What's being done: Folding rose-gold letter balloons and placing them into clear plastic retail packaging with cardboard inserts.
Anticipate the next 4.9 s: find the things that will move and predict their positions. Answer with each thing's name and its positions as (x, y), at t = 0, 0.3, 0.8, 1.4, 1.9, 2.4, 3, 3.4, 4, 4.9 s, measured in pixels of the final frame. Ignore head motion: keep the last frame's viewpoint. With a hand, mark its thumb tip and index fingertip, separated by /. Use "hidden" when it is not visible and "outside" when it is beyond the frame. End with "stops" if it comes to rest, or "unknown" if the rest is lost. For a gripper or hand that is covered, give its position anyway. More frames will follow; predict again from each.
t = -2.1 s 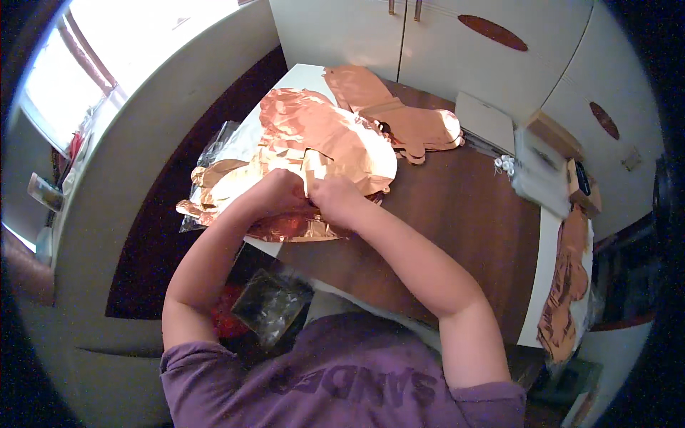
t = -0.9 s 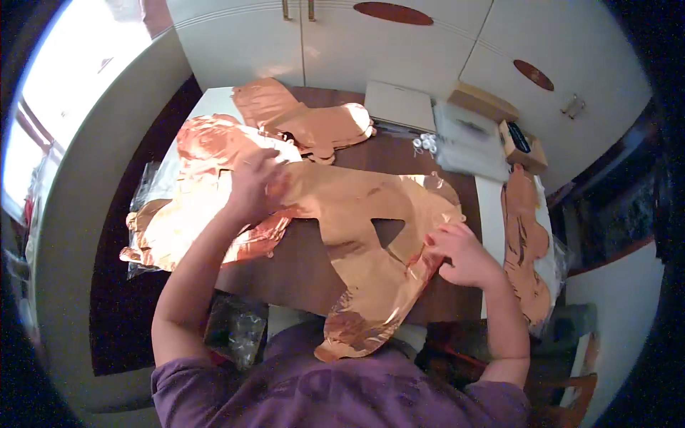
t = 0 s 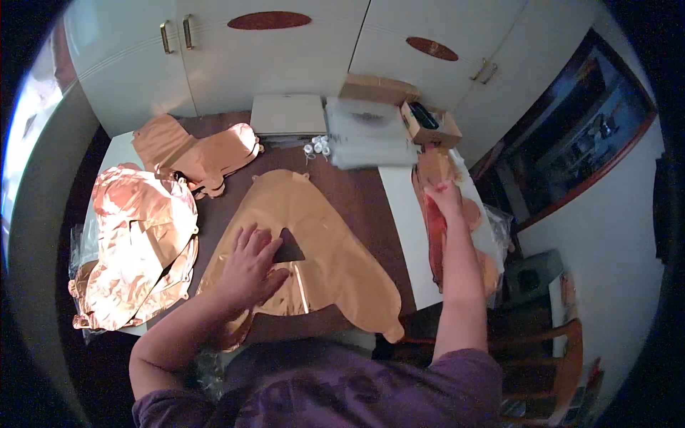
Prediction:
rose-gold letter A balloon: (303, 244) (236, 275) stops
rose-gold letter F balloon: (449, 225) (438, 215) (583, 268) (384, 224) (302, 269) (305, 249) (297, 257) stops
left hand: (284, 273)/(280, 241) (393, 229)/(393, 213) (430, 239)/(426, 202) (318, 235)/(320, 213) (246, 289)/(238, 252) (245, 286)/(239, 252) (216, 184)/(221, 180) (211, 174)/(207, 172) (207, 160)/(205, 160) (218, 172)/(208, 168)
right hand: (429, 183)/(436, 185) (437, 182)/(439, 186) (604, 274)/(603, 274) (362, 164)/(362, 165) (281, 200)/(287, 194) (288, 195)/(286, 174) (239, 183)/(237, 178) (227, 180)/(230, 170) (229, 181)/(228, 171) (222, 163)/(226, 161)

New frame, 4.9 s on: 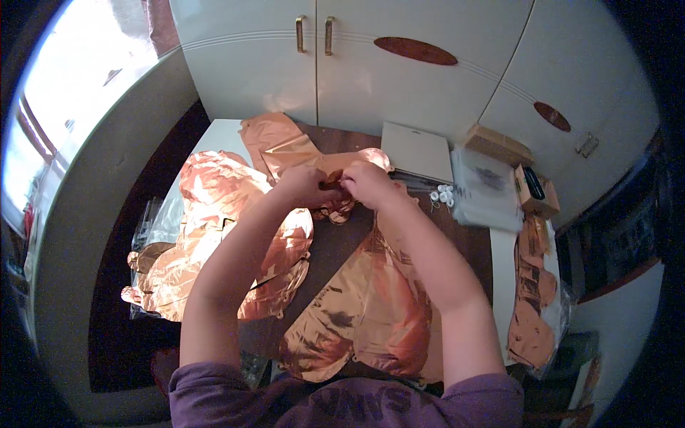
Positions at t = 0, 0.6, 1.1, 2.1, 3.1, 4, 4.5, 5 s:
rose-gold letter L balloon: (310, 158) (294, 140) (313, 160) (283, 57) (415, 314) (409, 312) (404, 320) (405, 315)
left hand: (333, 192)/(321, 184) (302, 134)/(286, 136) (321, 174)/(308, 172) (262, 83)/(263, 82) (364, 356)/(371, 326) (350, 346)/(364, 322) (345, 333)/(359, 309) (369, 343)/(383, 314)
right hand: (340, 184)/(344, 183) (341, 197)/(350, 177) (338, 207)/(341, 202) (367, 167)/(412, 120) (432, 357)/(435, 346) (407, 404)/(406, 400) (432, 374)/(437, 362) (439, 368)/(435, 361)

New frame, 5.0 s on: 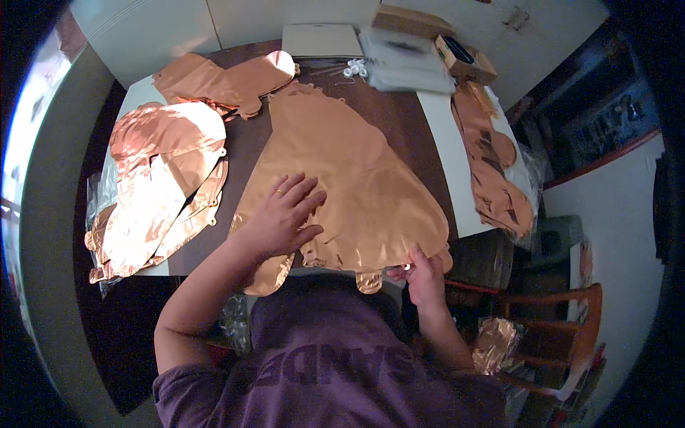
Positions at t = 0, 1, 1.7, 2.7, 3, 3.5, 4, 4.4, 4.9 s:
rose-gold letter L balloon: (340, 182) (342, 177) (329, 174) (328, 171) (328, 174) (329, 174) (329, 163) (325, 160) (322, 152)
left hand: (318, 230)/(323, 193) (349, 224)/(359, 197) (349, 228)/(363, 195) (342, 194)/(352, 171) (354, 224)/(369, 200) (351, 224)/(367, 199) (336, 225)/(334, 186) (340, 224)/(337, 186) (342, 224)/(339, 185)
right hand: (406, 244)/(401, 239) (414, 239)/(410, 236) (384, 256)/(379, 240) (364, 239)/(369, 202) (366, 241)/(372, 202) (384, 267)/(377, 245) (390, 240)/(381, 200) (365, 144)/(376, 137) (356, 156)/(350, 125)

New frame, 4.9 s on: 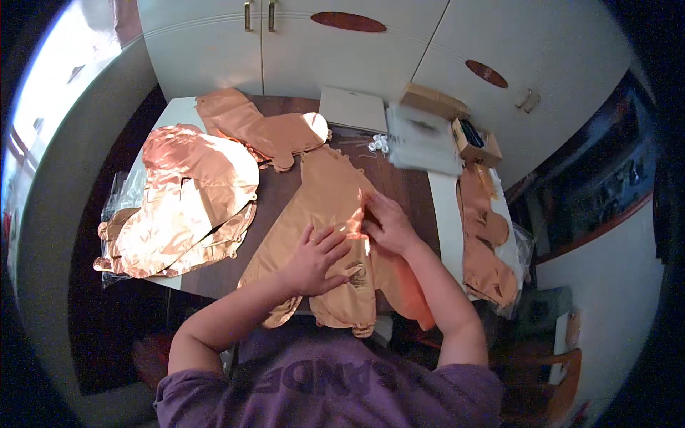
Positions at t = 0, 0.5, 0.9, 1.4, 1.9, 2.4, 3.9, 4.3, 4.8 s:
rose-gold letter A balloon: (287, 238) (287, 238) (287, 238) (287, 238) (333, 251) (330, 249) stops
rose-gold letter L balloon: (337, 214) (339, 211) (338, 217) (339, 212) (341, 198) (338, 187) hidden hidden hidden
left hand: (344, 279)/(347, 245) (306, 268)/(301, 229) (331, 259)/(324, 216) (344, 271)/(346, 226) (340, 265)/(343, 221) (329, 260)/(345, 229) (335, 261)/(343, 227) (366, 222)/(369, 202) (356, 204)/(359, 180)
right hand: (365, 222)/(365, 194) (363, 228)/(365, 199) (363, 226)/(364, 198) (387, 229)/(403, 204) (343, 303)/(343, 291) (355, 237)/(363, 209) (347, 275)/(361, 237) unknown

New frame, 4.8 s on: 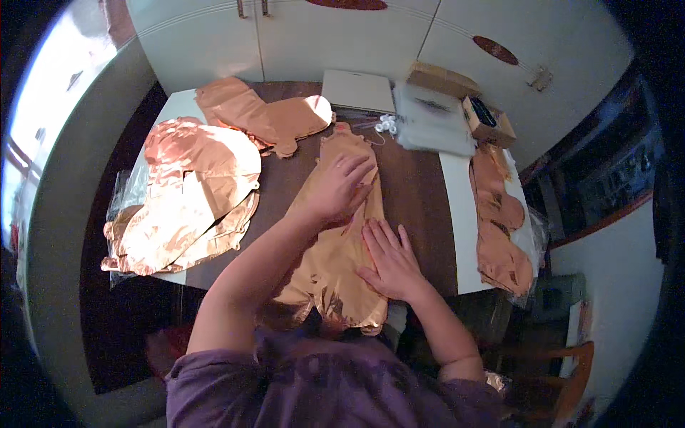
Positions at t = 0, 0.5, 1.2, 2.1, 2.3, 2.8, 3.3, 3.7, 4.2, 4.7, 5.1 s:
rose-gold letter A balloon: (337, 235) (326, 238) (346, 237) (352, 229) (356, 228) (352, 227) (352, 223) (353, 220) (352, 225) stops
left hand: (367, 189)/(369, 164) (272, 312)/(271, 307) (341, 260)/(324, 218) (349, 238)/(337, 196) (353, 238)/(340, 196) (346, 199)/(330, 159) (358, 255)/(340, 207) (360, 254)/(340, 206) (360, 254)/(340, 205) (384, 236)/(377, 198) (386, 196)/(378, 165)
right hand: (357, 268)/(367, 226) (362, 271)/(371, 226) (370, 261)/(367, 225) (348, 258)/(348, 247) (326, 298)/(326, 272) (325, 308)/(328, 272) unknown

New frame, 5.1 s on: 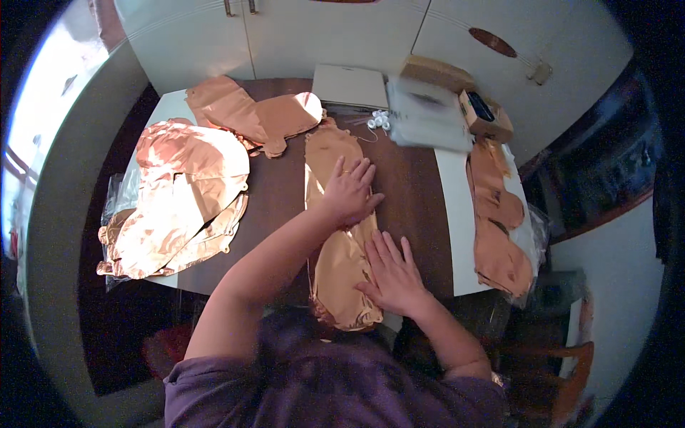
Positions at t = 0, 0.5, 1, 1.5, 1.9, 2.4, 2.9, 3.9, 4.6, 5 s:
rose-gold letter A balloon: (340, 225) (349, 209) stops
FALL cardboard insert: (349, 86) (349, 86) (349, 86) (351, 84) (349, 84) (348, 82) (314, 111) (437, 127) (344, 223) (348, 231)
cardboard insert: hidden hidden hidden hidden hidden hidden (304, 111) (362, 87) (353, 93) (353, 93)
left hand: (378, 194)/(370, 163) (347, 250)/(326, 203) (354, 254)/(331, 207) unknown
right hand: (356, 285)/(372, 240) (375, 163)/(376, 150) (348, 109)/(355, 96) (349, 105)/(354, 102) (355, 106)/(356, 105) (355, 91)/(355, 89) (353, 136)/(349, 127) (473, 163)/(470, 156) (320, 273)/(326, 238) (383, 339)/(376, 280)

